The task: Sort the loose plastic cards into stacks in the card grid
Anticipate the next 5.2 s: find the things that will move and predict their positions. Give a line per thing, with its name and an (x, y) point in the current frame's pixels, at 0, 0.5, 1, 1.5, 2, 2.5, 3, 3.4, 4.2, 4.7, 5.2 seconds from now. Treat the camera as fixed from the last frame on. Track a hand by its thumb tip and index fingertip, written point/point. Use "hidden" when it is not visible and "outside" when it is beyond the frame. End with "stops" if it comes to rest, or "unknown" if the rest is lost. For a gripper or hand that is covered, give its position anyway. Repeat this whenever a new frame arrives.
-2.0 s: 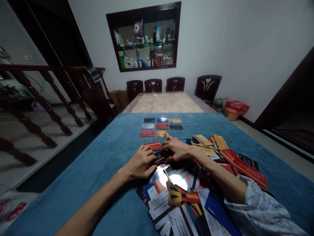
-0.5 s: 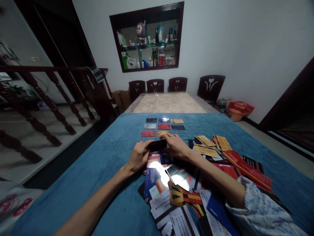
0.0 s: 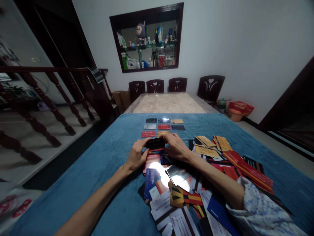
black card with white text: (155, 144) (155, 143) (156, 144) (155, 136) (154, 129) (152, 122) stops
left hand: (147, 149)/(151, 140) (146, 150)/(150, 138) (147, 150)/(152, 138) (147, 142)/(153, 133) (147, 135)/(152, 128) (147, 127)/(149, 121) (146, 123)/(149, 119) (146, 123)/(149, 120) (146, 124)/(149, 123) (146, 124)/(148, 118) (142, 124)/(144, 123)
right hand: (165, 147)/(159, 139) (163, 148)/(160, 138) (163, 149)/(159, 138) (162, 143)/(159, 134) (160, 136)/(159, 129) (158, 127)/(157, 123) (157, 123)/(156, 119) (156, 122)/(155, 119) (157, 123)/(156, 121) (157, 123)/(156, 119) (157, 120)/(157, 123)

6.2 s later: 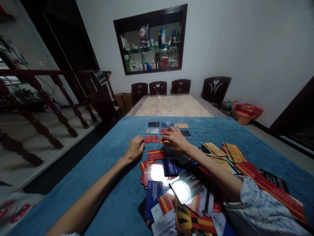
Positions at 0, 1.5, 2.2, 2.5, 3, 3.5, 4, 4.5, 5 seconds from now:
red card with gold stripe: (156, 155) (155, 153) (156, 147) (156, 145) (154, 145) (154, 150) (155, 149) (153, 147) (149, 139)
left hand: (144, 143)/(146, 145) (150, 151)/(154, 153) (148, 149)/(151, 148) (147, 150)/(151, 149) (145, 147)/(147, 143) (146, 151)/(152, 147) (148, 153)/(151, 145) (148, 153)/(150, 141) (145, 145)/(148, 135)
right hand: (164, 143)/(163, 143) (158, 153)/(159, 152) (162, 150)/(160, 148) (161, 149)/(158, 149) (162, 144)/(159, 144) (161, 146)/(159, 145) (163, 151)/(158, 143) (163, 151)/(158, 140) (157, 144)/(156, 136)

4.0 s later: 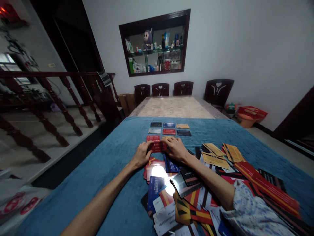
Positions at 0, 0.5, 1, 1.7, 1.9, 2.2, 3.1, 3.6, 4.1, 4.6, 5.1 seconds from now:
red card with gold stripe: (157, 147) (156, 144) (152, 137) (151, 137) (151, 137) (151, 137) (156, 138) stops
left hand: (150, 151)/(154, 143) (151, 151)/(153, 140) (148, 144)/(151, 135) (146, 143)/(150, 138) (147, 143)/(150, 140) (146, 142)/(151, 139) (146, 142)/(150, 137) (147, 141)/(150, 135) (158, 142)/(162, 137) (182, 157)/(184, 153) (184, 161)/(180, 162)
right hand: (165, 149)/(160, 142) (165, 149)/(160, 139) (159, 143)/(158, 136) (157, 143)/(158, 137) (158, 142)/(158, 138) (158, 142)/(159, 139) (161, 140)/(161, 136) (177, 140)/(175, 138) (189, 147)/(186, 145) (195, 154)/(187, 150) (196, 156)/(186, 154)

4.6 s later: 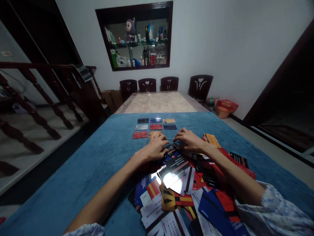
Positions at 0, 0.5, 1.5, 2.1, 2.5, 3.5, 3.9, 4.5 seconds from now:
black card with white text: (172, 147) (172, 148) (169, 143) (168, 142) (169, 141) (166, 140) (164, 138) (151, 127)
left hand: (167, 150)/(170, 147) (170, 154)/(166, 155) (160, 144)/(165, 144) (159, 145)/(164, 139) (159, 146)/(164, 138) (159, 146)/(163, 135) (156, 144)/(160, 135) (146, 134)/(149, 128)
right hand: (179, 146)/(172, 144) (181, 148)/(171, 147) (177, 141)/(172, 141) (176, 143)/(171, 137) (175, 145)/(170, 137) (173, 145)/(169, 135) (171, 143)/(167, 135) (159, 133)/(157, 127)

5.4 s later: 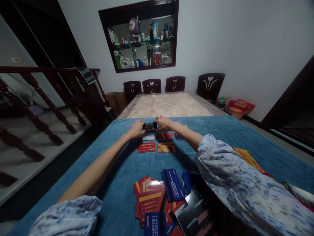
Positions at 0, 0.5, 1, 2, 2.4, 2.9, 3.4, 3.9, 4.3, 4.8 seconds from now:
blue card with white text: (173, 185) (173, 185) (173, 185) (173, 185) (173, 185) (173, 185) (173, 185) (174, 183) (174, 182) (167, 172)
left hand: (144, 131)/(146, 126) (145, 131)/(146, 127) (144, 131)/(147, 128) (142, 131)/(146, 124) (147, 132)/(149, 129) (152, 147)/(156, 146) (156, 171)/(167, 173) (161, 175)/(168, 176) (165, 177)/(170, 175) (158, 162)/(160, 165)
right hand: (156, 131)/(155, 126) (156, 130)/(155, 127) (155, 130)/(154, 127) (157, 128)/(156, 125) (163, 130)/(164, 132) (172, 146)/(173, 147) (172, 162)/(172, 163) (172, 165)/(171, 165) (171, 166)/(168, 167) (167, 158)/(166, 160)

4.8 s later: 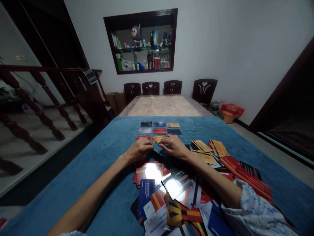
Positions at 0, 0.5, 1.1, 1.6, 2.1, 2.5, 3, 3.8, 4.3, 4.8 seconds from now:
blue card with white text: (158, 155) (154, 151) (155, 149) (155, 147) (156, 148) (156, 148) (156, 148) (158, 134) (159, 126) (159, 123)
left hand: (152, 149)/(154, 152) (150, 147)/(151, 149) (147, 144)/(149, 148) (149, 148)/(153, 145) (151, 154)/(155, 144) (150, 154)/(154, 145) (151, 154)/(154, 145) (153, 139)/(156, 134) (154, 131)/(156, 126) (155, 127)/(156, 124)
right hand: (159, 146)/(159, 148) (160, 148)/(157, 149) (162, 148)/(157, 144) (163, 148)/(157, 143) (163, 155)/(156, 145) (163, 154)/(159, 146) (162, 154)/(160, 145) (165, 140)/(163, 134) (165, 131)/(164, 127) (164, 127)/(164, 123)

